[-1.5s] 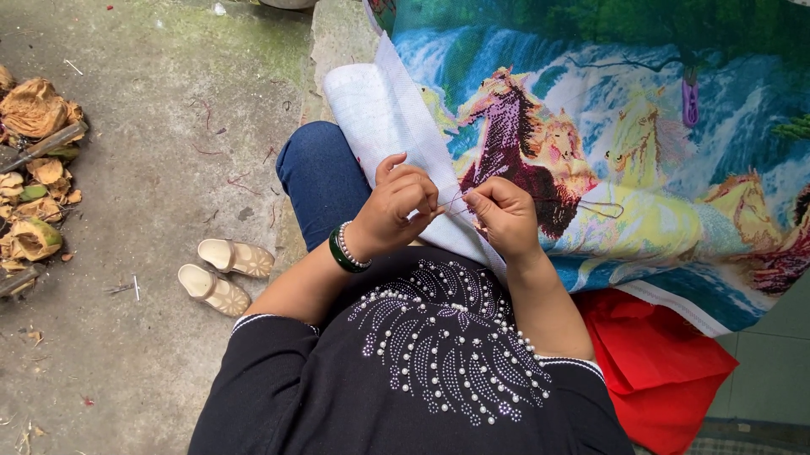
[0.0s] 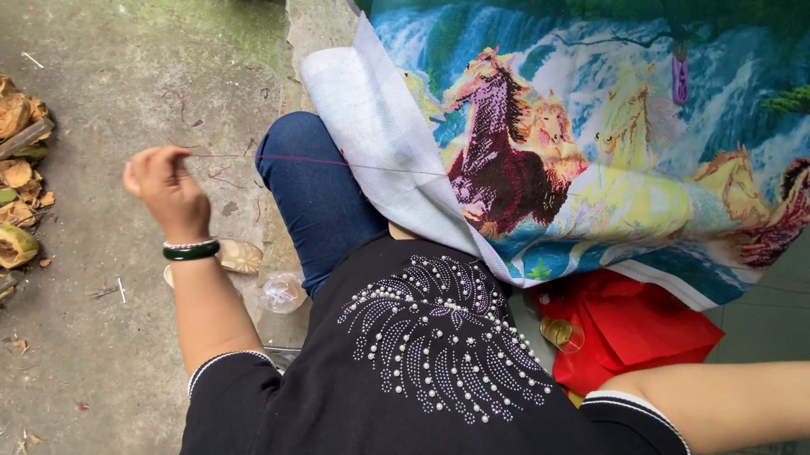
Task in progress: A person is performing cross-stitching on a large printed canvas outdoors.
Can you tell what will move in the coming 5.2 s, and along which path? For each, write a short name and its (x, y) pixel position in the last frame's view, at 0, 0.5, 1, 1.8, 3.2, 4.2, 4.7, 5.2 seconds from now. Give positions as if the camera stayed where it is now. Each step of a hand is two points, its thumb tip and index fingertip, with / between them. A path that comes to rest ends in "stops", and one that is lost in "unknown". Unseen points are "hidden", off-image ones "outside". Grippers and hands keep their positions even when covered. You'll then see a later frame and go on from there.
magenta embroidery thread with needle: (361, 166) (373, 229) (381, 217) (482, 161) (485, 113) (460, 151) (469, 132) (528, 87)
left hand: (180, 157)/(192, 154) (139, 182)/(150, 173) (234, 182)/(207, 157) (496, 110)/(521, 58) (470, 125)/(475, 120) (442, 125)/(437, 121) (466, 146)/(461, 142) (357, 165)/(359, 163)

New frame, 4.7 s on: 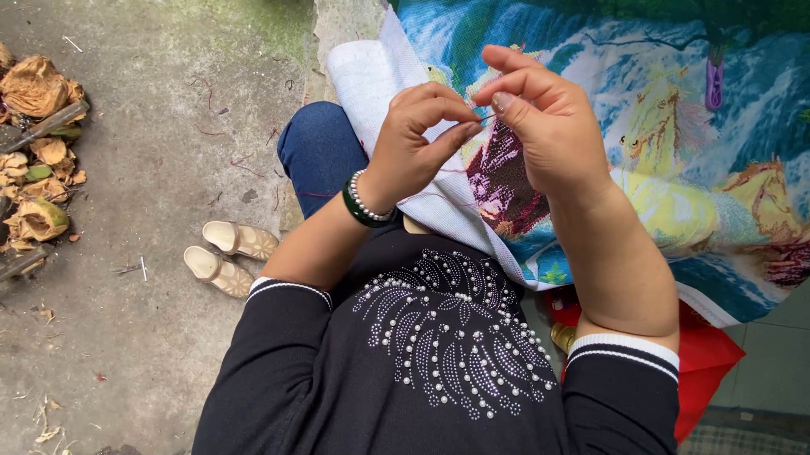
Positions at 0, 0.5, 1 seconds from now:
magenta embroidery thread with needle: (483, 119) (545, 76) (564, 137)
left hand: (480, 133)/(475, 128) (369, 150)/(372, 147) (308, 109)/(289, 73)
right hand: (494, 104)/(484, 104) outside (705, 97)/(688, 81)

